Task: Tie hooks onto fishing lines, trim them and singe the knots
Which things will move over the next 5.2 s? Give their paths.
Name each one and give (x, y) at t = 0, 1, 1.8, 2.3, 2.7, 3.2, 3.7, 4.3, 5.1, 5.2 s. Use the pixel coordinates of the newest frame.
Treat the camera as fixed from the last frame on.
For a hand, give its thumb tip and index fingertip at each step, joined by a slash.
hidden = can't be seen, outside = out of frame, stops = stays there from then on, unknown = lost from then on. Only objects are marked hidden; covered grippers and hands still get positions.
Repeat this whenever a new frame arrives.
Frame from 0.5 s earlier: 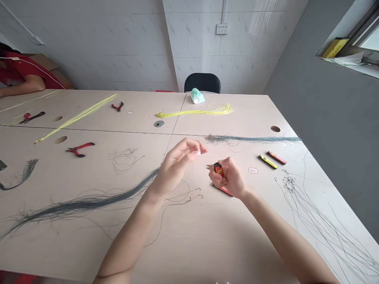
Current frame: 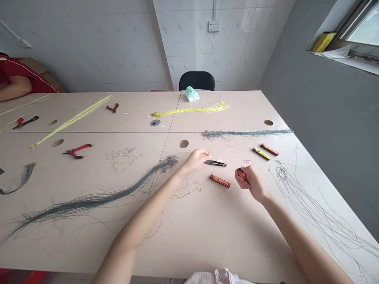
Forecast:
red Ferrari lighter: (242, 175) (239, 174) (238, 173) (238, 173) (257, 171) (261, 169) (261, 169) (259, 170) (242, 167) (235, 165)
hook tied to fishing line: (211, 155) hidden hidden hidden (228, 158) (228, 158) (231, 155) (231, 156) (222, 160) (219, 164)
left hand: (212, 156)/(212, 160) (242, 143)/(261, 167) (237, 140)/(257, 160) (233, 138)/(255, 158) (216, 149)/(218, 147) (218, 148)/(220, 148) (228, 158)/(227, 161) (229, 159)/(226, 160) (221, 159)/(216, 162) (217, 164)/(213, 166)
right hand: (238, 169)/(245, 179) (237, 164)/(241, 175) (238, 161)/(238, 174) (237, 162)/(239, 176) (257, 163)/(259, 177) (265, 161)/(261, 174) (259, 168)/(261, 176) (256, 171)/(259, 177) (230, 168)/(228, 172) (224, 166)/(220, 171)

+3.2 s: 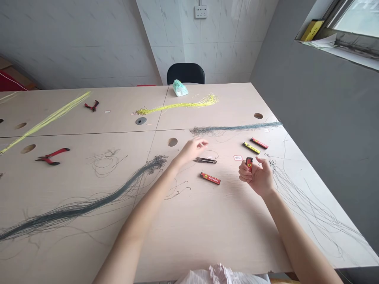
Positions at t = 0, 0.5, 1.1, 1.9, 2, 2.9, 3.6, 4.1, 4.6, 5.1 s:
red Ferrari lighter: (249, 166) (249, 166) (247, 167) (229, 166) (222, 164) (204, 165) (196, 155) (194, 153) (195, 157) (198, 153)
hook tied to fishing line: (217, 155) (220, 152) (220, 154) (208, 160) (204, 165) (183, 172) (173, 168) (170, 165) (170, 170) (167, 162)
left hand: (206, 146)/(208, 146) (217, 155)/(217, 159) (219, 156)/(216, 158) (207, 159)/(204, 162) (203, 164)/(199, 167) (181, 174)/(178, 177) (177, 167)/(176, 175) (175, 164)/(177, 170) (172, 163)/(174, 168) (166, 160)/(167, 169)
right hand: (252, 157)/(250, 170) (247, 165)/(249, 172) (244, 168)/(247, 173) (217, 168)/(216, 171) (210, 165)/(207, 171) (188, 168)/(193, 174) (179, 162)/(187, 167) (175, 159)/(181, 165) (174, 167)/(182, 172) (177, 162)/(181, 166)

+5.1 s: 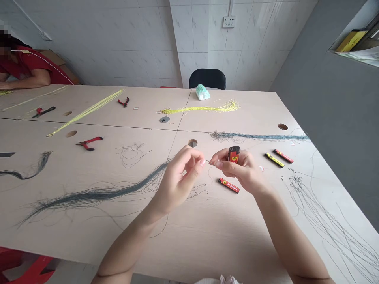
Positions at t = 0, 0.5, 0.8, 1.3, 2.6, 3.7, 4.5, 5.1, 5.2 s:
red Ferrari lighter: (233, 157) (228, 160) (228, 162) (229, 160) (234, 160) (228, 160) (226, 158) (212, 170) (214, 170)
hook tied to fishing line: (208, 162) (205, 156) (205, 155) (207, 159) (209, 164) (216, 153) (215, 150) (201, 165) (203, 165)
left hand: (204, 160)/(203, 168) (200, 155)/(203, 158) (201, 154)/(202, 160) (205, 156)/(204, 165) (205, 164)/(205, 172) (214, 150)/(211, 158) (211, 148)/(208, 154) (195, 163)/(192, 170) (199, 164)/(197, 171)
right hand: (213, 162)/(213, 167) (206, 160)/(209, 169) (202, 161)/(214, 169) (205, 161)/(210, 165) (210, 167)/(215, 170) (225, 147)/(232, 166) (224, 148)/(229, 164) (209, 161)/(218, 174) (212, 162)/(220, 175)

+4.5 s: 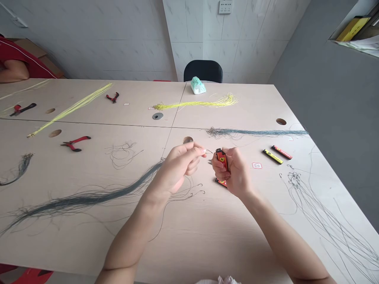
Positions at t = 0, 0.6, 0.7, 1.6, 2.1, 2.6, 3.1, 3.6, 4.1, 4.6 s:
red Ferrari lighter: (223, 159) (207, 173) (210, 173) (217, 172) (217, 171) (246, 174) (257, 184) (261, 185) (271, 188) (271, 188)
hook tied to fishing line: (210, 151) (195, 169) (198, 169) (206, 164) (207, 163) (209, 182) (228, 200) (241, 218) (244, 225) (246, 231)
left hand: (206, 149)/(203, 156) (189, 166)/(185, 174) (193, 167)/(190, 175) (202, 163)/(196, 171) (201, 162)/(197, 169) (201, 183)/(199, 194) (217, 201)/(218, 210) (229, 216)/(230, 227) (232, 221)/(233, 234) (233, 230)/(235, 243)
right hand: (220, 149)/(226, 166) (204, 163)/(214, 177) (207, 164)/(217, 178) (214, 161)/(222, 178) (215, 157)/(221, 178) (245, 175)/(244, 166) (252, 181)/(248, 172) (250, 220)/(249, 223) (254, 221)/(255, 228) (252, 221)/(260, 234)

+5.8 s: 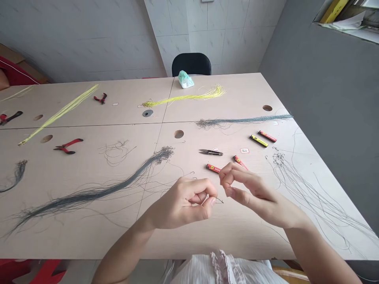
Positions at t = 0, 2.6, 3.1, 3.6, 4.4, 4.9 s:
hook tied to fishing line: (220, 200) hidden (265, 154) stops
left hand: (210, 203)/(209, 209) (231, 183)/(234, 180) (251, 184)/(255, 188) (267, 170)/(269, 174) (275, 157)/(274, 161) (282, 153)/(279, 157)
right hand: (227, 191)/(229, 202) (295, 133)/(285, 144) unknown

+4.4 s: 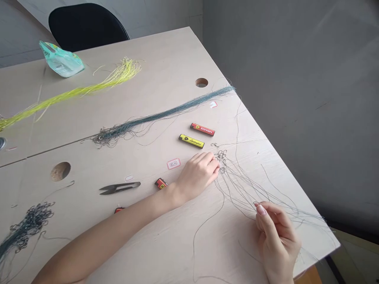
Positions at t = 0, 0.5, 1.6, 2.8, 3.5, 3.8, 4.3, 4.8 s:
red Ferrari lighter: (162, 185) (162, 185) (162, 185) (162, 185) (162, 185) (162, 185) (171, 189) (166, 158)
small loose fishing hook: hidden (218, 164) (235, 200) (228, 191) (254, 190) (255, 194) (236, 196) (235, 197)
left hand: (215, 166)/(215, 171) (218, 163)/(215, 170) (231, 193)/(225, 203) (226, 184)/(217, 191) (210, 153)/(211, 152) (141, 166)/(140, 164) (177, 204)/(177, 190) (180, 173)/(177, 157)
right hand: (258, 208)/(256, 208) (258, 209)/(256, 208) (246, 205)/(241, 210) (243, 200)/(237, 201) (260, 195)/(254, 198) (259, 197)/(255, 201) (240, 200)/(237, 199) (237, 202)/(235, 196)

